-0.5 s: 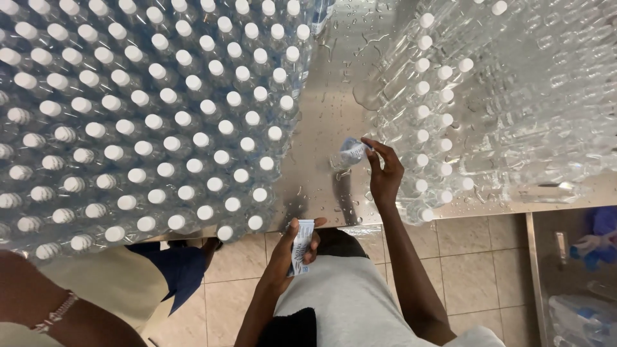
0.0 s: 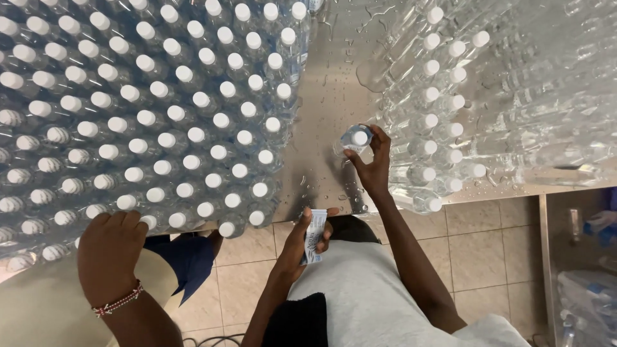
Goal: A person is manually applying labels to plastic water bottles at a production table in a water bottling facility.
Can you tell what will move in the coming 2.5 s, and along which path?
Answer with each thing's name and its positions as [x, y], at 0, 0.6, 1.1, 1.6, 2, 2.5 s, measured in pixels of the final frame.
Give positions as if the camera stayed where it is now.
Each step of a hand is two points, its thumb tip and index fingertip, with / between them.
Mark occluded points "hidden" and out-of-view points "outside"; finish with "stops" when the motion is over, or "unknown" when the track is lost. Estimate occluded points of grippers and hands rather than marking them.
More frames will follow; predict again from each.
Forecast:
clear water bottle with blue label: [354, 141] [347, 145] [344, 103] outside stops
stack of blue and white labels: [314, 236] [307, 239] [297, 241] [281, 251] [297, 236] [300, 232]
unlabeled clear water bottle: hidden [413, 21] [413, 21] [413, 21] [419, 4] [357, 57]
left hand: [304, 208]/[334, 209] [295, 212]/[326, 212] [285, 217]/[319, 213] [263, 229]/[294, 218] [280, 213]/[313, 206] [288, 211]/[320, 206]
right hand: [345, 153]/[372, 127] [333, 157]/[348, 147] [332, 112]/[364, 92] [306, 18]/outside outside [349, 67]/[358, 37]

